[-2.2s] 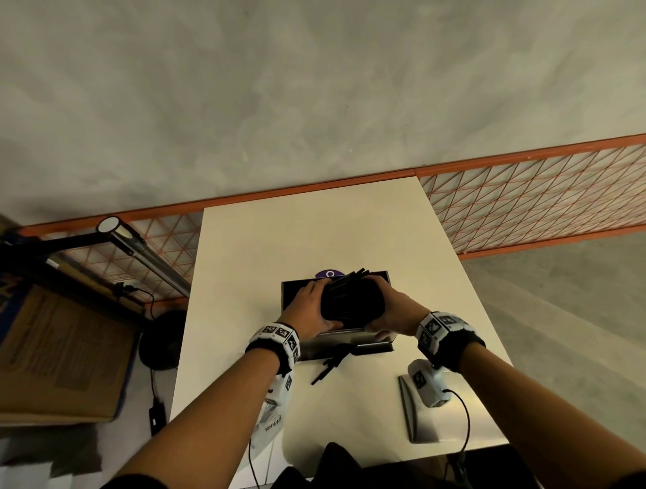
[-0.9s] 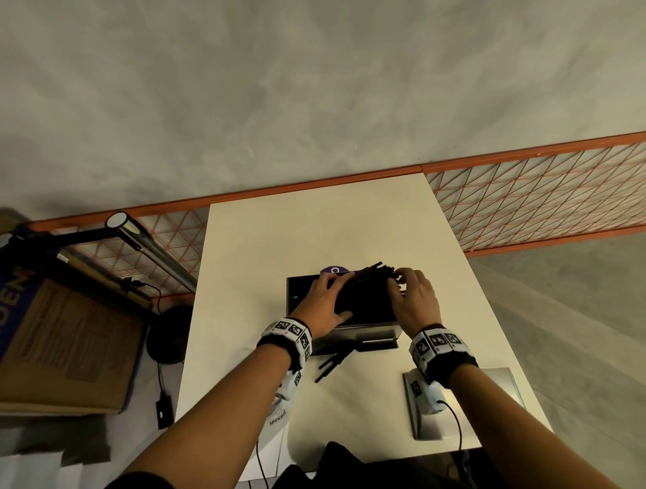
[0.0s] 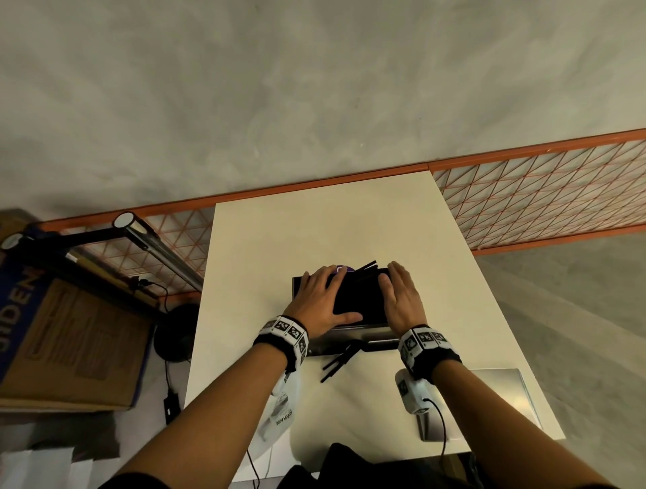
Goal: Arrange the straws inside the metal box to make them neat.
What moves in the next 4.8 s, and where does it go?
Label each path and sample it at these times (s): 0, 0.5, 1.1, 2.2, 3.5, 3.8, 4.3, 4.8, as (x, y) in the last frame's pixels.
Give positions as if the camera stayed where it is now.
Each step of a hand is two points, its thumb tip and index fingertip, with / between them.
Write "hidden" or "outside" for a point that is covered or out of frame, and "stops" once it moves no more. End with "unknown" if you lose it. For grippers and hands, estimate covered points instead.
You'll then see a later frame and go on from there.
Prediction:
large bundle of black straws: (359, 293) (366, 286) (364, 269) (365, 271) (371, 294) (355, 287) (367, 289) (370, 290)
small bunch of black straws: (339, 363) (339, 363) (339, 363) (345, 376) (388, 374) (437, 290) hidden hidden
left hand: (360, 314)/(343, 267) (352, 326)/(348, 266) (353, 305)/(343, 255) (354, 308)/(343, 257) (377, 322)/(372, 282) (380, 309)/(382, 292) (348, 299)/(342, 289) (375, 321)/(350, 269)
right hand: (384, 275)/(390, 264) (397, 267)/(398, 258) (351, 328)/(353, 337) (353, 335)/(348, 346) (420, 380)/(420, 380) (393, 298)/(397, 297) (362, 241)/(367, 237) (410, 270)/(414, 267)

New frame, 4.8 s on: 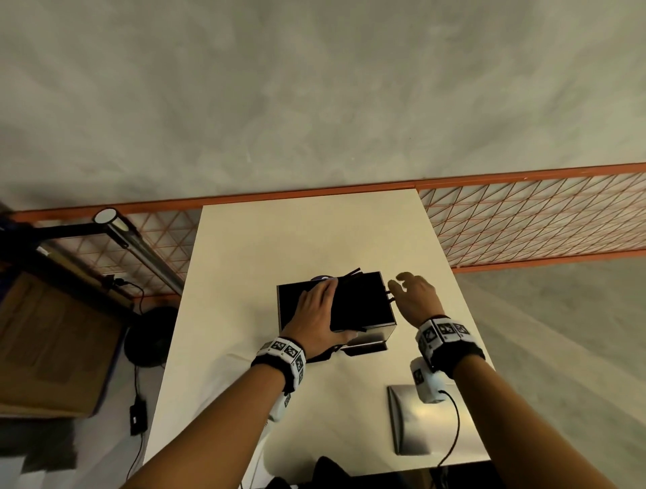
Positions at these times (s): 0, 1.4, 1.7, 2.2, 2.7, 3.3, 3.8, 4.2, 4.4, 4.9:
large bundle of black straws: (353, 300) (345, 295) (345, 295) (348, 297) (347, 297) (344, 293) (342, 292) (343, 295) (355, 289) (358, 302)
left hand: (357, 332)/(335, 279) (345, 324)/(329, 282) (343, 324)/(328, 281) (354, 332)/(330, 281) (356, 330)/(330, 282) (351, 328)/(328, 278) (351, 327)/(327, 279) (351, 333)/(328, 277) (359, 329)/(339, 269) (335, 325)/(347, 279)
right hand: (393, 284)/(397, 280) (342, 313)/(367, 288) (345, 307)/(357, 290) (346, 315)/(359, 285) (336, 311)/(347, 291) (338, 329)/(346, 288) (344, 322)/(347, 291) (339, 314)/(348, 288) (352, 303)/(360, 284) (369, 298)/(377, 297)

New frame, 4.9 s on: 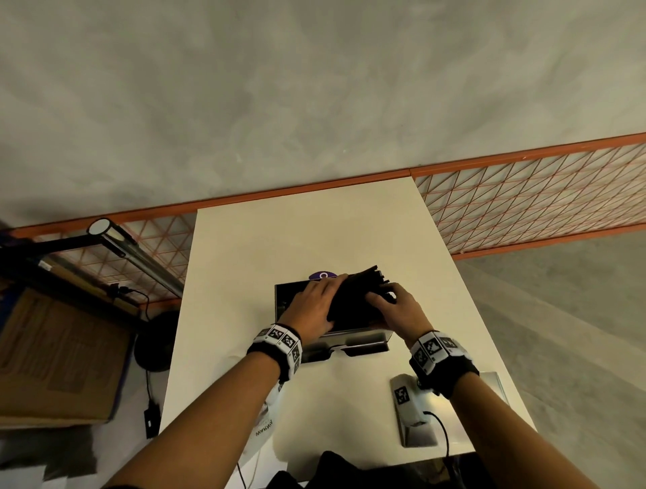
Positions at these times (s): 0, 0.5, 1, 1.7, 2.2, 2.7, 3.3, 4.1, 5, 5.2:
large bundle of black straws: (354, 297) (343, 300) (335, 304) (335, 304) (331, 307) (334, 318) (336, 325) (336, 330) stops
left hand: (333, 322)/(343, 274) (354, 322)/(346, 279) (327, 328)/(326, 280) (341, 324)/(336, 286) (345, 342)/(332, 298) (350, 354)/(331, 300) (354, 360)/(335, 303) (353, 359)/(334, 319) stops
right hand: (365, 293)/(373, 291) (365, 282)/(373, 271) (350, 286)/(360, 271) (354, 294)/(354, 286) (338, 304)/(345, 306) (342, 325)/(349, 321) (339, 324)/(347, 324) (332, 312)/(329, 311) (334, 312)/(330, 304) (334, 310)/(333, 308)

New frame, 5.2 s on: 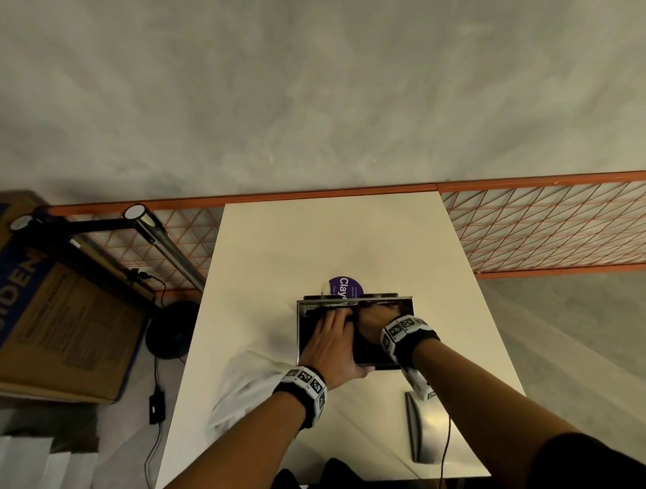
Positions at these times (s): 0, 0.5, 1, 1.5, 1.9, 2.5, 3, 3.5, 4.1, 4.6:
large bundle of black straws: (358, 336) (358, 339) (358, 343) (361, 336) (362, 341) (359, 347) stops
left hand: (374, 369)/(356, 328) (372, 374)/(351, 325) (366, 374)/(348, 316) (367, 365)/(355, 317) (361, 371)/(351, 322) (363, 373)/(352, 329) (363, 376)/(353, 331) (364, 374)/(352, 333) (360, 374)/(351, 334) (360, 379)/(351, 338)
right hand: (357, 316)/(355, 314) (353, 320)/(351, 319) (353, 323)/(352, 309) (372, 370)/(359, 319) (374, 373)/(358, 319) (373, 378)/(362, 329) (374, 383)/(360, 329) (369, 380)/(360, 330) (366, 381)/(365, 333) (360, 377)/(373, 347)

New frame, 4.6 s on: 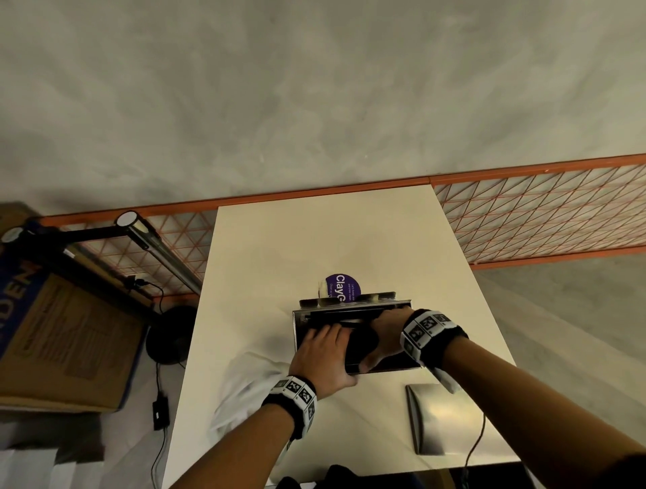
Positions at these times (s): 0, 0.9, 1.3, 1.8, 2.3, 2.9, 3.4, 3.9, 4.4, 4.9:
large bundle of black straws: (358, 344) (356, 341) (358, 344) (358, 343) (366, 330) (371, 317) (379, 306) (385, 296) (356, 311) (360, 310)
left hand: (360, 375)/(349, 334) (358, 365)/(349, 329) (358, 369)/(351, 334) (360, 370)/(352, 327) (368, 359)/(351, 303) (373, 341)/(360, 300) (366, 330)/(367, 312) (368, 307)/(369, 284) (340, 324)/(343, 298) (353, 320)/(353, 292)
right hand: (358, 373)/(370, 343) (357, 332)/(363, 325) (348, 332)/(352, 309) (351, 335)/(354, 314) (370, 316)/(359, 303) (372, 301)/(365, 298) (407, 276)/(397, 286) (424, 274)/(415, 271) (378, 289)/(376, 283) (382, 291)/(380, 283)

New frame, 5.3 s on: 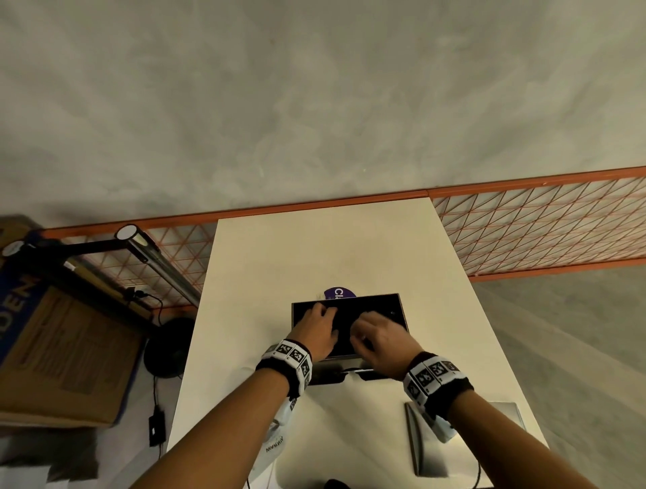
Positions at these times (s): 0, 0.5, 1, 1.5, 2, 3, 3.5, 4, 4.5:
large bundle of black straws: (347, 323) (348, 324) (351, 335) (352, 342) (352, 348) (351, 341) (350, 327) stops
left hand: (336, 330)/(334, 308) (346, 365)/(344, 359) (342, 374)/(348, 348) (338, 379)/(348, 355) (335, 388)/(342, 377) (335, 377)/(344, 363) (337, 341)/(333, 329) (332, 331)/(344, 308) (328, 332)/(343, 309)
right hand: (351, 336)/(354, 335) (360, 363)/(356, 347) (367, 378)/(358, 352) (351, 390)/(354, 373) (360, 374)/(362, 368) (354, 373)/(355, 372) (348, 354)/(349, 337) (352, 339)/(354, 327) (358, 346)/(364, 337)

